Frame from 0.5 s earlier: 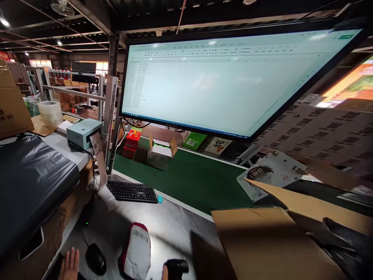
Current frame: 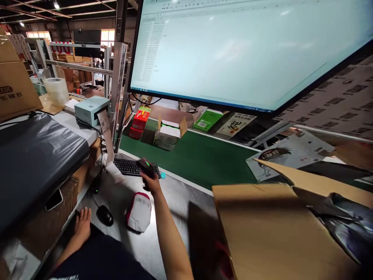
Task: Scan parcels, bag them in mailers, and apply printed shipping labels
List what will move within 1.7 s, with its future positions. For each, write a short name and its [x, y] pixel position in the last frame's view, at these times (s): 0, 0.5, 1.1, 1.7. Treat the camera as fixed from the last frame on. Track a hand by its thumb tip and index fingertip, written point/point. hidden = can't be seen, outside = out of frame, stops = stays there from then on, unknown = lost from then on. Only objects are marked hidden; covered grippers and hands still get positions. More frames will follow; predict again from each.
black handheld barcode scanner: [147, 171] [130, 148] [182, 232] [182, 236]
dark gray plastic mailer: hidden hidden [29, 160] [62, 167]
left hand: [85, 227]/[90, 212] [62, 193]/[62, 175] [39, 188]/[40, 177] [95, 179]/[88, 173]
right hand: [142, 173]/[143, 175] [123, 149]/[124, 152] [177, 234]/[182, 227] [140, 214]/[141, 215]

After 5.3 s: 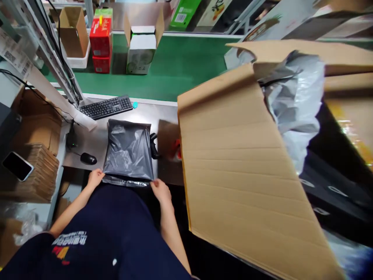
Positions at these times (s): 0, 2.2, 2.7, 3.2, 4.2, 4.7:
dark gray plastic mailer: [128, 152] [119, 147] [126, 153] [124, 160] [124, 147] [124, 147]
left hand: [107, 174]/[103, 176] [88, 179]/[89, 170] [99, 171]/[109, 166] [97, 176]/[104, 172] [101, 142]/[103, 146] [123, 149]/[122, 138]

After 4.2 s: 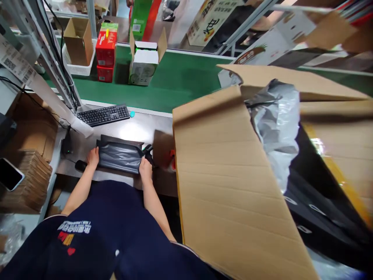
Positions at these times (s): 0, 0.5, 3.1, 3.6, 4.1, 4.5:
white printed shipping label: hidden hidden hidden hidden [20, 58] [124, 146]
left hand: [97, 148]/[99, 153] [119, 157]/[118, 145] outside outside [41, 72]/[44, 74] [122, 148]/[116, 150]
right hand: [143, 157]/[140, 161] [124, 154]/[127, 147] unknown

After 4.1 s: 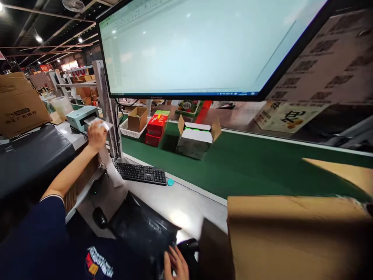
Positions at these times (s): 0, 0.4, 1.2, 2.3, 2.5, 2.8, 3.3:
dark gray plastic mailer: [143, 232] [143, 232] [143, 232] [141, 221] [135, 229] outside hidden
white printed shipping label: [100, 125] [144, 210] [143, 231] [144, 222] [145, 221] outside hidden
left hand: [106, 132]/[106, 133] [139, 209]/[133, 208] [130, 219]/[126, 219] [132, 210]/[127, 196] [135, 211]/[133, 206] unknown

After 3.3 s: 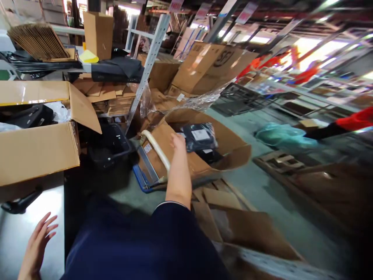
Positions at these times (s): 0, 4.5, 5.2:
left hand: [50, 222]/[50, 214] outside outside
right hand: [170, 127]/[170, 131] [27, 145]/[27, 147] outside

